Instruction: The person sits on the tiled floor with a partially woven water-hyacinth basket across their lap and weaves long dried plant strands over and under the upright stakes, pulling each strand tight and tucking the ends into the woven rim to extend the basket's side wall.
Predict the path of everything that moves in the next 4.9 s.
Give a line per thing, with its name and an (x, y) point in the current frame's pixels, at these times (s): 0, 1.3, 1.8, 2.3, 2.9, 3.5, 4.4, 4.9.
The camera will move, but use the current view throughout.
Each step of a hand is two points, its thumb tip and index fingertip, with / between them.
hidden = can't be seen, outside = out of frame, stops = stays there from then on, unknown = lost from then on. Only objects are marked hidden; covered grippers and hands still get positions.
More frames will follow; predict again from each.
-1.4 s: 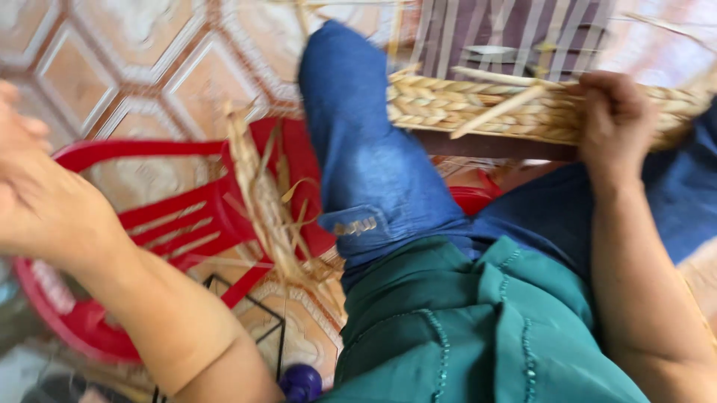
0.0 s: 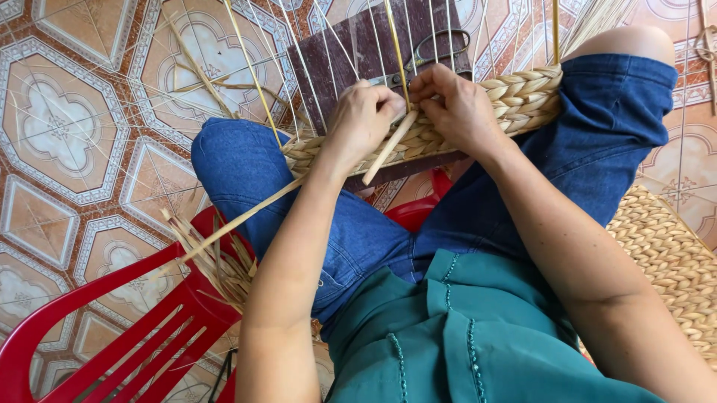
thin dried water-hyacinth strand: (241, 218) (245, 267) (298, 188) (357, 102) (280, 41) (234, 95) (226, 96) (232, 96)
short thick water-hyacinth strand: (389, 148) (387, 143) (377, 140) (368, 137) (384, 136) (360, 136) (359, 94) (368, 88)
left hand: (403, 110)/(399, 110) (377, 118)/(371, 106) (379, 138)/(384, 111) (360, 101)/(343, 99) (361, 86)/(377, 88) (338, 136)/(324, 136) (354, 116)/(353, 120) (356, 103)/(364, 95)
right hand: (427, 100)/(420, 85) (396, 99)/(392, 98) (403, 90)/(401, 74) (376, 113)/(380, 107) (382, 97)/(386, 97) (379, 104)/(385, 99) (368, 105)/(375, 104) (376, 102)/(376, 95)

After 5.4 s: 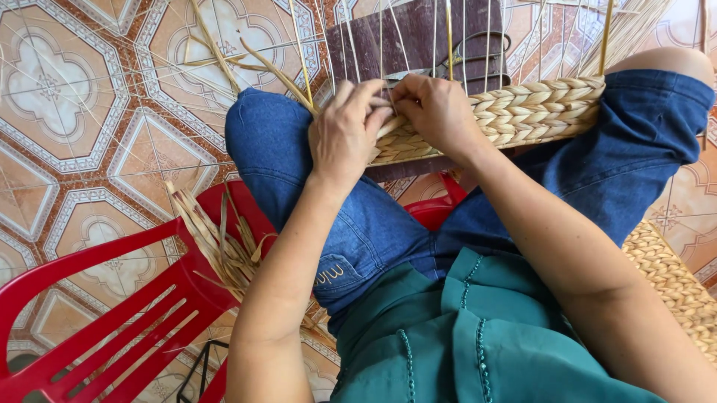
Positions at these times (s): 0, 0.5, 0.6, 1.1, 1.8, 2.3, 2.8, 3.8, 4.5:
partly woven basket panel with upright stakes: (473, 121) (477, 122) (472, 122) (467, 128) (455, 131) (442, 129) (461, 122) (467, 118) (472, 116)
thin dried water-hyacinth strand: (280, 76) (311, 104) (384, 168) (396, 206) (366, 221) (361, 219) (364, 216) (358, 236) (339, 159)
long bent water-hyacinth strand: hidden hidden hidden hidden (209, 237) (128, 295) (19, 362) (197, 241) (217, 202)
short thick water-hyacinth strand: (389, 121) (384, 116) (381, 116) (387, 113) (384, 113) (377, 108) (383, 106) hidden hidden
left hand: (391, 111)/(381, 97) (386, 174)/(367, 155) (386, 207)/(369, 190) (358, 256)/(356, 246) (183, 196)/(179, 202) (2, 280)/(7, 267) outside (398, 106)/(395, 92) (379, 146)/(379, 110)
right hand: (402, 97)/(400, 93) (402, 101)/(406, 97) (401, 101)/(404, 97) (405, 96)/(407, 89) (423, 99)/(416, 100) (422, 99)/(411, 99) (424, 89)/(416, 77) (414, 111)/(419, 105) (399, 87)/(403, 85)

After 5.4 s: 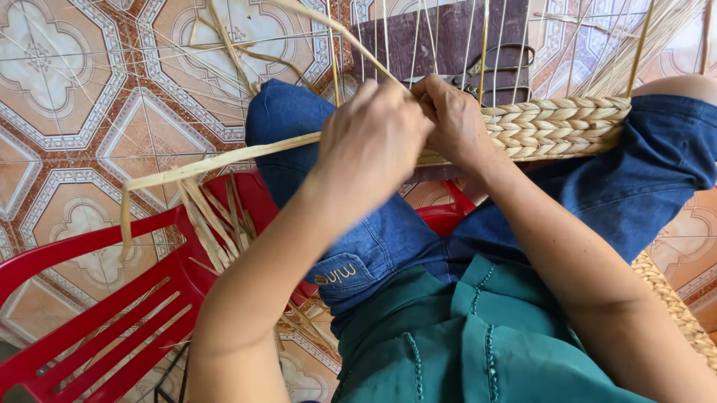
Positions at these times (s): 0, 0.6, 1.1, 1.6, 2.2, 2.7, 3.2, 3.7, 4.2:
partly woven basket panel with upright stakes: (493, 131) (496, 126) (492, 128) (493, 131) (478, 131) (482, 128) stops
thin dried water-hyacinth strand: (342, 31) (354, 39) (293, 50) (267, 38) (279, 58) outside (326, 70) (367, 131) (340, 140)
long bent water-hyacinth strand: (218, 162) (232, 191) (236, 211) (211, 119) outside outside (244, 53) (221, 169) (331, 129)
left hand: (429, 126)/(406, 122) (418, 100)/(416, 98) (401, 132)/(395, 106) (380, 108)/(364, 87) (373, 69)/(366, 77) (384, 62)/(391, 80) (379, 108)/(361, 102) (358, 126)/(344, 130) (306, 138)/(305, 150)
right hand: (415, 102)/(421, 98) (420, 98)/(418, 93) (415, 92)/(414, 81) (393, 109)/(398, 106) (396, 105)/(399, 95) (395, 97)/(393, 97) (390, 97)/(392, 95) (390, 96)/(395, 90) (399, 99)/(399, 97)

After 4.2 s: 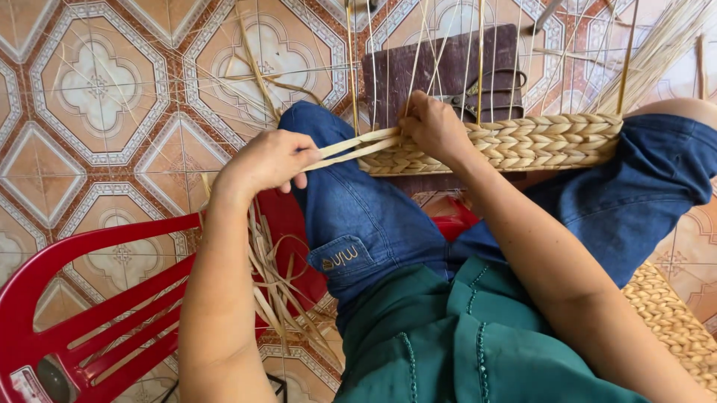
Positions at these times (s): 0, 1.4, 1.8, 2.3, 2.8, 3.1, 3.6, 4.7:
partly woven basket panel with upright stakes: (490, 146) (479, 146) (480, 145) (483, 139) (460, 142) (463, 142) (475, 142) (467, 139)
thin dried water-hyacinth strand: (350, 156) (365, 58) (415, 63) (267, 101) (275, 109) (277, 102) (285, 87) (269, 122)
long bent water-hyacinth strand: (342, 146) (260, 117) (251, 90) (250, 160) (258, 164) (251, 161) (262, 146) (253, 147)
left hand: (317, 152)/(316, 163) (377, 108)/(372, 118) (398, 122)/(391, 123) (358, 125)/(339, 113) (358, 126)/(343, 117) (356, 126)/(342, 118) (364, 126)/(350, 119) (356, 141)/(358, 113)
right hand: (406, 120)/(406, 118) (393, 113)/(394, 111) (392, 113)/(389, 109) (436, 96)/(419, 81) (574, 96)/(613, 65) (588, 93)/(615, 64) (612, 94)/(624, 65) (616, 102)/(615, 72)

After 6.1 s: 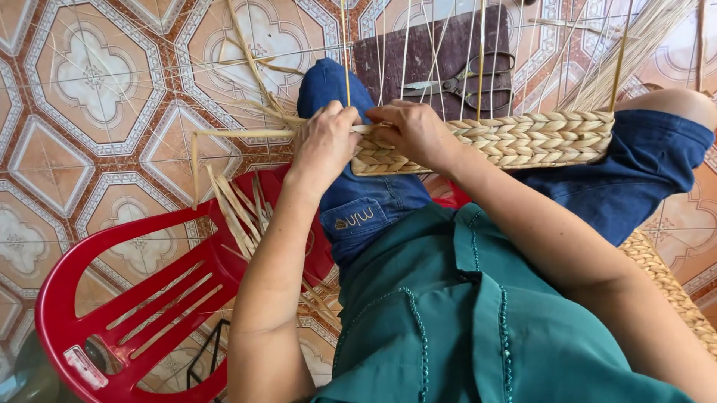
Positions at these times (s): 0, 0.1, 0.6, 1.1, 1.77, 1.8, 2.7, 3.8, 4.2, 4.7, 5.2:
thin dried water-hyacinth strand: (274, 114) (275, 114) (297, 112) (280, 102) (257, 145) (257, 150) (349, 55) (279, 144) (275, 143) (311, 134) (310, 139)
long bent water-hyacinth strand: (244, 133) (240, 125) (332, 53) (246, 110) (214, 172) (213, 171) (260, 165) (288, 225) (321, 147) (173, 151) (154, 165)
left hand: (355, 134)/(353, 124) (356, 135)/(353, 121) (368, 108)/(369, 112) (360, 119)/(353, 100) (352, 135)/(350, 121) (351, 134)/(349, 118) (340, 98)/(346, 82) (306, 140)/(309, 136) (345, 161)/(347, 154) (342, 141)/(335, 135) (348, 142)/(340, 136)
right hand: (376, 133)/(371, 113) (374, 132)/(371, 119) (383, 112)/(386, 103) (370, 120)/(366, 116) (371, 97)/(372, 98) (367, 105)/(364, 103) (365, 106)/(371, 95) (350, 119)/(352, 121) (352, 120)/(352, 117) (353, 101)/(341, 91) (349, 125)/(362, 123)

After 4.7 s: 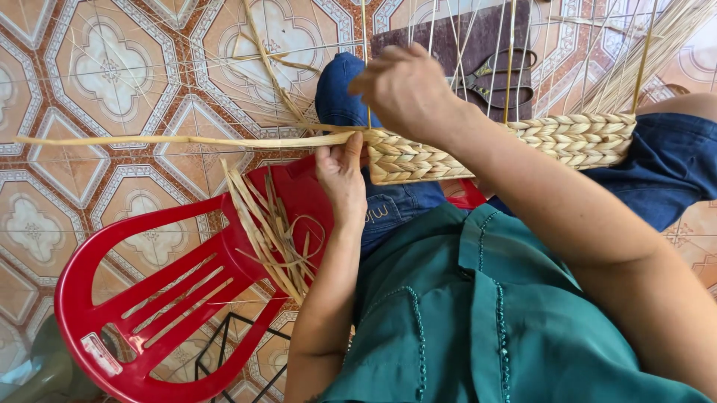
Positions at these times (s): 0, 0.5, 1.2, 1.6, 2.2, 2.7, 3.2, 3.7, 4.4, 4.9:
partly woven basket panel with upright stakes: (504, 148) (509, 150) (512, 151) (515, 150) (507, 144) (498, 139) (500, 133) (504, 132) (499, 130) (497, 134)
thin dried water-hyacinth strand: (325, 128) (324, 133) (288, 118) (322, 125) (325, 93) (354, 72) (371, 93) (388, 101) (391, 73) (393, 53)
long bent water-hyacinth strand: (190, 140) (172, 153) (229, 153) (321, 96) (446, 42) (449, 42) (432, 22) (457, 36) (463, 175) (428, 160)
left hand: (355, 136)/(349, 130) (362, 136)/(354, 131) (359, 140)/(353, 132) (367, 124)/(362, 108) (373, 133)/(380, 113) (372, 128)/(379, 114) (370, 111)/(371, 108) (369, 99)/(372, 100) (373, 102)/(377, 107) (371, 99)/(374, 91)
right hand: (369, 95)/(357, 85) (363, 120)/(375, 119) (354, 128)/(364, 125) (370, 123)/(362, 121) (405, 96)/(408, 82) (392, 108)/(388, 103) (397, 108)/(399, 99) (412, 111)/(430, 114) (431, 120)/(422, 114) (386, 97)/(384, 99)

